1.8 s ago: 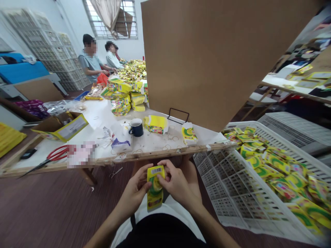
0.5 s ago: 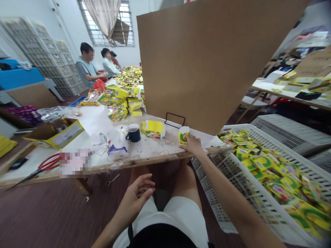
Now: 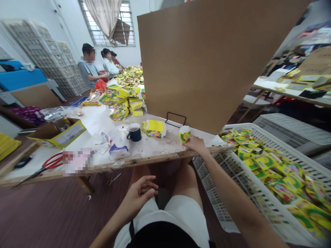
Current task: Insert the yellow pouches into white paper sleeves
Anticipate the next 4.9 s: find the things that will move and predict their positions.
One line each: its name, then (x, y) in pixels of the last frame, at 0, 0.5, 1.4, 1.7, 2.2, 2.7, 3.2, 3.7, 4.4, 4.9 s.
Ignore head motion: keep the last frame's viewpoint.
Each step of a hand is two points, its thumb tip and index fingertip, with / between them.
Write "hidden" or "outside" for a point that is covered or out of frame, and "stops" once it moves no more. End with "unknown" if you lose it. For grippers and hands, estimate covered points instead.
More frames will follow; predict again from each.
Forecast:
yellow printed paper box: (185, 136) (174, 150) (145, 185) (150, 181) (156, 195) (153, 193) (155, 195) hidden hidden hidden
yellow printed paper box: hidden (185, 137) (185, 137) (185, 137) (185, 137) (185, 137) (185, 137) (185, 137) (185, 136) (151, 182)
left hand: (156, 190)/(157, 179) (147, 177)/(154, 173) (143, 177)/(148, 171) (147, 180)/(143, 166) (152, 192)/(149, 172) (152, 189)/(153, 172) (152, 189)/(152, 172) (153, 184)/(151, 169) (154, 187)/(155, 176) (144, 173)/(163, 179)
right hand: (183, 144)/(187, 144) (175, 156)/(175, 159) (150, 179)/(148, 172) (153, 176)/(152, 173) (160, 175)/(158, 180) (156, 185)/(154, 173) (158, 176)/(153, 171) (215, 143)/(220, 137) (185, 143)/(186, 144) (143, 208)/(138, 212)

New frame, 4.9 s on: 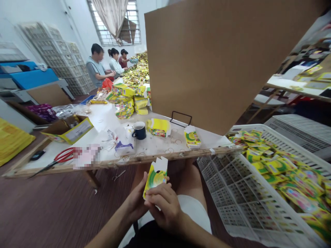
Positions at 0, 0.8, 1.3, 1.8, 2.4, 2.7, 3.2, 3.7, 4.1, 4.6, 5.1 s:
yellow printed paper box: (156, 179) (148, 181) (146, 182) (150, 181) (156, 184) (160, 193) (157, 191) (160, 191) hidden hidden hidden
left hand: (148, 170)/(168, 177) (148, 173)/(156, 175) (148, 175)/(152, 171) (149, 174)/(152, 169) (151, 181)/(151, 165) (156, 188)/(153, 172) (156, 184)/(157, 169) (156, 183)/(156, 169) (155, 179)/(153, 167) (154, 179)/(154, 171) (154, 177)/(155, 173)
right hand: (148, 205)/(143, 208) (152, 182)/(150, 172) (158, 177)/(155, 164) (154, 175)/(151, 171) (162, 175)/(160, 165) (164, 172)/(163, 180) (160, 179)/(157, 169) (164, 171)/(160, 168) (198, 140)/(201, 134) (188, 142)/(190, 140) (191, 139)/(191, 141)

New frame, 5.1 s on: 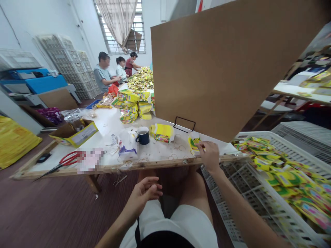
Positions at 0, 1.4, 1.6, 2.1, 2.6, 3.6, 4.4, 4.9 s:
yellow printed paper box: (195, 143) (150, 193) (155, 194) (156, 182) (160, 189) (164, 192) (166, 206) (168, 205)
left hand: (158, 184)/(159, 180) (155, 183)/(159, 180) (156, 183)/(158, 179) (160, 192)/(158, 174) (161, 190)/(165, 180) (160, 193)/(156, 170) (163, 199)/(162, 178) (162, 194)/(162, 179)
right hand: (196, 145)/(196, 148) (161, 188)/(164, 172) (159, 188)/(156, 186) (162, 184)/(161, 177) (157, 182)/(158, 192) (168, 183)/(166, 168) (171, 181)/(166, 176) (164, 192)/(165, 179)

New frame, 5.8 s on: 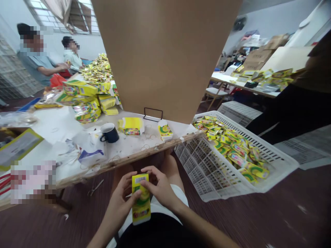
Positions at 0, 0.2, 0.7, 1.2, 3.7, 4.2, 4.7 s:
yellow printed paper box: (141, 198) (132, 202) (131, 190) hidden hidden hidden hidden
yellow printed paper box: (164, 129) (164, 129) (164, 129) (164, 129) (132, 190) stops
left hand: (140, 188)/(137, 175) (137, 187)/(133, 176) (127, 184)/(126, 169) (132, 187)/(133, 175) unknown
right hand: (140, 182)/(140, 172) (139, 179)/(138, 177) (135, 176)/(135, 171) (204, 135)/(206, 129) (132, 187)/(133, 186) (132, 194)/(134, 186) (135, 191)/(137, 175)

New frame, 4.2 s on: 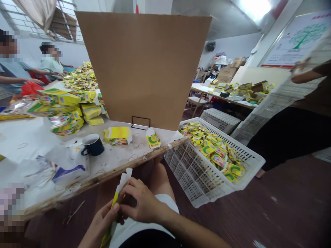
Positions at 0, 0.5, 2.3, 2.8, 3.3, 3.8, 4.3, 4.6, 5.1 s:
yellow printed paper box: (115, 207) (116, 208) (125, 206) (128, 202) (135, 209) (143, 209) (147, 207) (147, 210) (140, 201)
left hand: (120, 202)/(123, 212) (121, 200)/(124, 201) unknown
right hand: (118, 212)/(120, 202) (121, 208)/(124, 189) (125, 197)/(124, 190) (132, 194)/(136, 181) (135, 194)/(134, 197) (147, 185)/(141, 182) (147, 196)/(146, 182) (148, 187)/(145, 183) (145, 181)/(144, 176)

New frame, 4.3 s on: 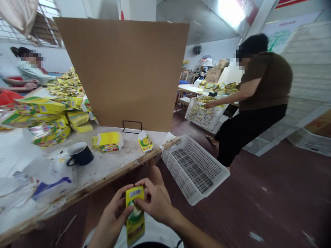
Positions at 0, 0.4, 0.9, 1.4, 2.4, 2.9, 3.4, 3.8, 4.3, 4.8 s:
yellow printed paper box: (135, 214) (135, 218) (124, 210) hidden (162, 184) (159, 225) (204, 138) (194, 158) hidden hidden
yellow printed paper box: (145, 141) (145, 141) (145, 141) (145, 141) (145, 153) (126, 178) (127, 180) (133, 183) (124, 198) (124, 201)
left hand: (134, 204)/(134, 188) (135, 203)/(135, 188) (130, 200)/(129, 181) (127, 171)/(125, 162) (129, 163)/(134, 158) (108, 193)/(113, 187) (108, 198)/(114, 191) (120, 205)/(122, 191) (121, 196)/(124, 188) (120, 196)/(129, 195)
right hand: (138, 203)/(136, 188) (138, 193)/(135, 189) (135, 187)/(134, 182) unknown

